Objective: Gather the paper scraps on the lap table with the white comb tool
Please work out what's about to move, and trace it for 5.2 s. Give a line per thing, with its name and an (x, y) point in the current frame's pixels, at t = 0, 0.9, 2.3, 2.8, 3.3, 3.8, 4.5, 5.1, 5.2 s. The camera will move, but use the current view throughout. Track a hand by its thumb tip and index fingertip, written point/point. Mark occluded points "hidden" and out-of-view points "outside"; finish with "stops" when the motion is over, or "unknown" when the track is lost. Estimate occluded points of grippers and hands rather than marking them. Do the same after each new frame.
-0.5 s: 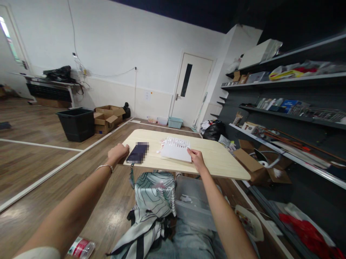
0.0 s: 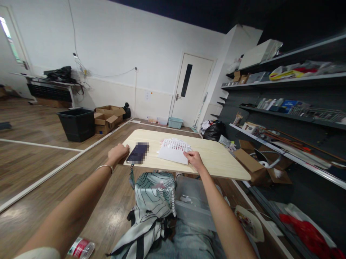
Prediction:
white comb tool: (175, 151) (173, 153) (171, 155) (171, 157) stops

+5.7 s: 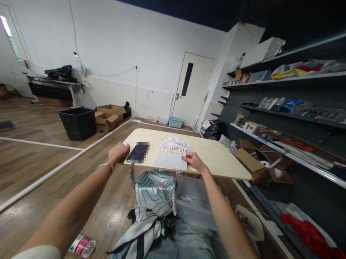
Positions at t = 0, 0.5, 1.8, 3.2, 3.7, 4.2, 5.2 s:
white comb tool: (171, 158) (172, 153) (177, 145) (184, 147) stops
right hand: (181, 158)/(185, 162) (182, 154)/(185, 158) (187, 149)/(186, 153) (193, 145)/(194, 148) stops

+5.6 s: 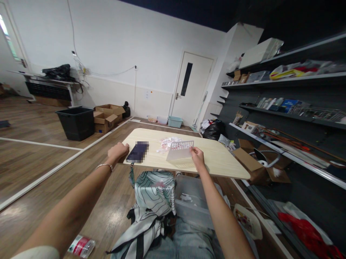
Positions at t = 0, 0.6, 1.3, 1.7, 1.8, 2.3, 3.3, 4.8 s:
white comb tool: (180, 150) (180, 150) (175, 152) (175, 152) (174, 152) (172, 153) stops
right hand: (190, 147)/(190, 151) (190, 147)/(191, 152) (186, 149)/(188, 153) (185, 149)/(187, 153) (185, 149)/(187, 153) (183, 152)/(186, 156) (182, 153)/(186, 157) (181, 155)/(186, 161)

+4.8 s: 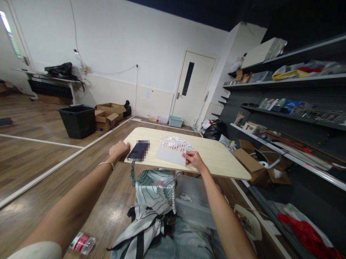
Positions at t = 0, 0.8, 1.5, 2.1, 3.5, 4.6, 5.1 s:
white comb tool: (171, 154) (170, 156) (170, 157) (173, 151) (179, 146) (187, 146) (197, 146)
right hand: (182, 154)/(186, 160) (180, 156)/(187, 163) (182, 157)/(187, 164) (185, 152)/(188, 158) (189, 148)/(190, 151) (194, 147)/(197, 146) (204, 146)/(204, 146)

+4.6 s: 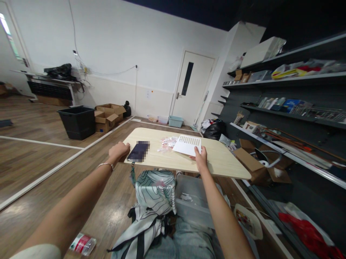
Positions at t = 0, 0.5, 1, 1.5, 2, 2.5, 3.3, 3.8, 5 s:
white comb tool: (187, 146) (196, 145) (192, 146) (189, 146) (190, 147) (188, 147) stops
right hand: (194, 146)/(197, 146) (204, 146)/(204, 146) (200, 146)/(200, 146) (197, 146)/(198, 146) (198, 147)/(198, 146) (198, 147)/(197, 148) (197, 147)/(197, 147) (193, 147)/(193, 147) (196, 146)/(196, 147)

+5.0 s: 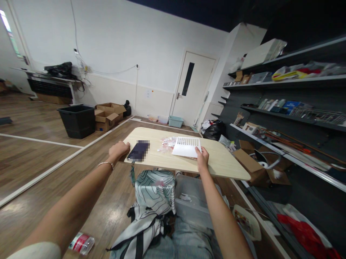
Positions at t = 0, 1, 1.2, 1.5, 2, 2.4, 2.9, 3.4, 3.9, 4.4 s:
white comb tool: (187, 147) (182, 149) stops
right hand: (196, 147)/(196, 147) (190, 148)/(191, 149) stops

